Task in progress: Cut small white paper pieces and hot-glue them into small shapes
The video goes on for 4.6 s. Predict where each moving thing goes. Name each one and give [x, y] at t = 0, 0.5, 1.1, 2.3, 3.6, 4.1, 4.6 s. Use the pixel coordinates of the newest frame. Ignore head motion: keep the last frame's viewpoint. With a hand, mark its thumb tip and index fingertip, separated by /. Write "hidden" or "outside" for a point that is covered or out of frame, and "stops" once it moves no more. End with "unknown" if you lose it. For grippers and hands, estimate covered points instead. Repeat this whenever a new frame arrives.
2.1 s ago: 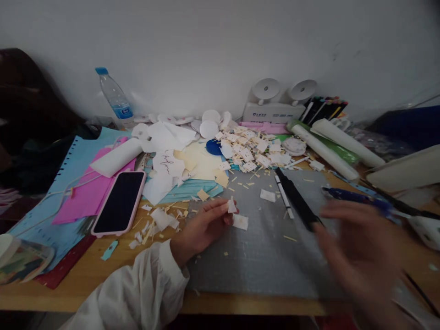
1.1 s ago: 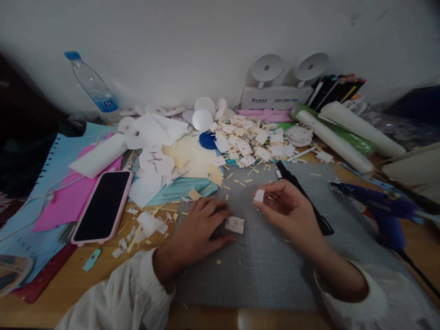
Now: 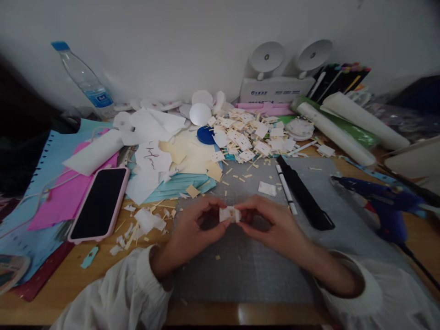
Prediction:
white rectangular paper card with brown mark: [228, 214] [227, 216] [226, 221] [239, 234] [243, 217] [238, 227] [239, 230]
left hand: [229, 222]/[226, 210] [230, 223]/[226, 211] [232, 226]/[222, 217] [238, 233]/[227, 249] [220, 226]/[225, 231] [183, 204]/[184, 196] [187, 198]/[187, 203]
right hand: [240, 222]/[234, 212] [241, 222]/[232, 214] [237, 230]/[234, 213] [243, 240]/[235, 254] [241, 215]/[248, 230] [261, 224]/[261, 219] [245, 234]/[236, 221]

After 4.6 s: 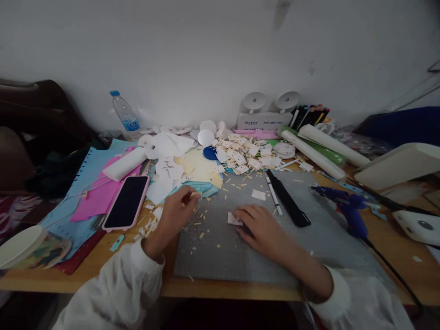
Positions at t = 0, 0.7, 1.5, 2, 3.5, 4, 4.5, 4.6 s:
white rectangular paper card with brown mark: [235, 219] [231, 201] stops
black utility knife: [288, 199] [286, 196] [271, 228] [252, 237] [189, 219] [183, 210] [183, 216] [183, 218]
small tan paper rectangle: [195, 195] [232, 223] hidden hidden [228, 222] stops
thin pale paper strip: [277, 230] [277, 230] [277, 230] [277, 230] [277, 230] [277, 230] [270, 220] [268, 218]
left hand: [197, 195]/[196, 200] [230, 223]/[235, 223] [243, 234]/[241, 214] [224, 222]/[219, 216] [168, 208]/[169, 209] [164, 203]/[162, 201] unknown
right hand: [240, 227]/[234, 216] [287, 202]/[289, 194] [292, 240]/[274, 222] [292, 270]/[277, 254] unknown

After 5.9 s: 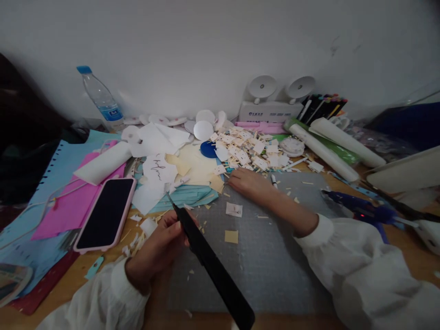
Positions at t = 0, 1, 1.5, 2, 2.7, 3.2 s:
black utility knife: [210, 261] [214, 266] [316, 307] [306, 281] [297, 259] [283, 254]
small tan paper rectangle: [231, 237] [231, 237] [231, 237] [231, 237] [234, 225] [234, 226]
left hand: [182, 224]/[194, 226] [192, 234]/[199, 232] [276, 263]/[273, 258] [229, 291]/[237, 269] [240, 264]/[238, 236] [234, 262]/[238, 235]
right hand: [231, 184]/[232, 188] [303, 212]/[288, 205] [287, 314]/[286, 260] unknown

